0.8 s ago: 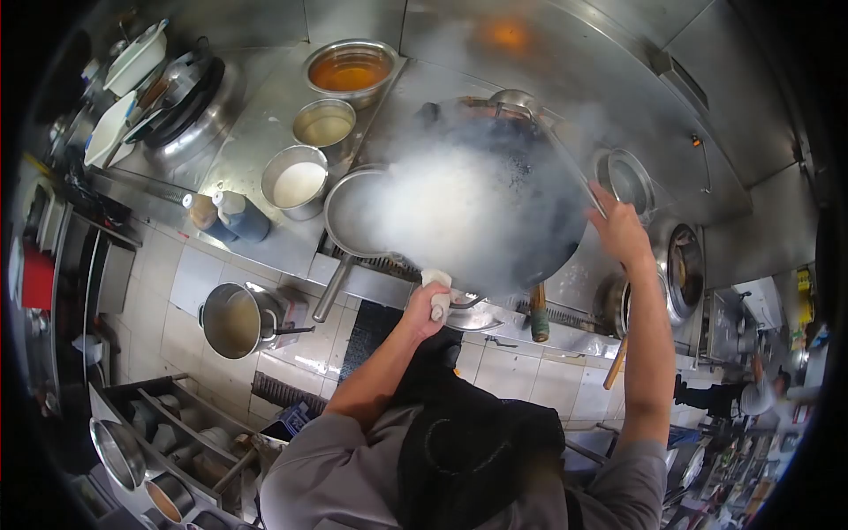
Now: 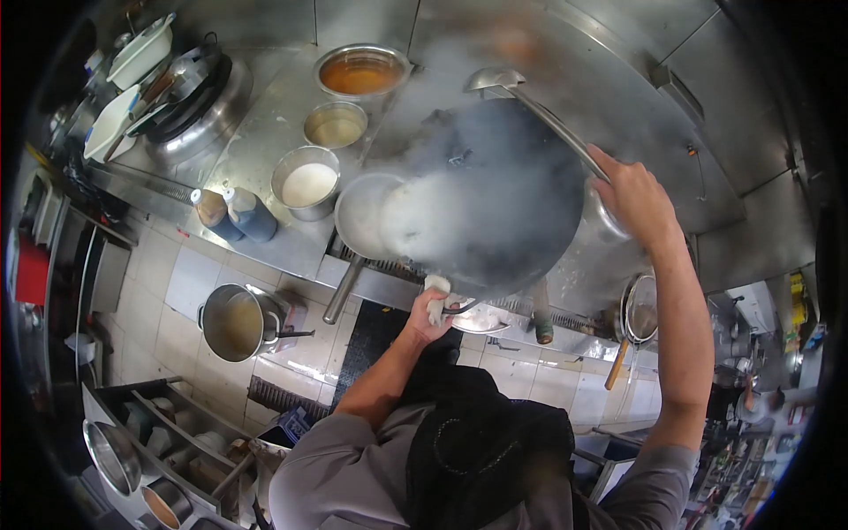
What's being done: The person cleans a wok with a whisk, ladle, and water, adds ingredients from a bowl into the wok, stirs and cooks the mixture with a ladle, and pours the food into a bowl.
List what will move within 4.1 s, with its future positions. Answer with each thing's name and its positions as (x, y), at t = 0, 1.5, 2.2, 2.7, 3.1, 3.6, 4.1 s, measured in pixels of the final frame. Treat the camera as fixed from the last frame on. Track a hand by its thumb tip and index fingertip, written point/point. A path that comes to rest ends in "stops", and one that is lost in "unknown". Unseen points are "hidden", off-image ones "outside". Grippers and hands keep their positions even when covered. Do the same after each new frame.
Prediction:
large black wok: (488, 199) (496, 181) stops
long metal ladle with wooden grip: (543, 117) (651, 237) (652, 239) (620, 255) (616, 232) (655, 229) (660, 228)
white cloth: (436, 297) (440, 261) (409, 288) (409, 288) hidden hidden hidden
round metal strainer bowl: (375, 216) (375, 216) (378, 216) (407, 203) (501, 181) (500, 178) (499, 171)
left hand: (440, 293)/(447, 292) (450, 248)/(434, 247) (373, 251)/(350, 252) (385, 232)/(371, 228) (493, 190)/(481, 184) (500, 198)/(487, 188) (498, 196)/(488, 185)
right hand: (600, 184)/(594, 146) (643, 249)/(643, 250) (674, 266)/(660, 259) (655, 292)/(637, 284) (631, 284)/(619, 266) (647, 261)/(655, 250) (663, 238)/(665, 247)

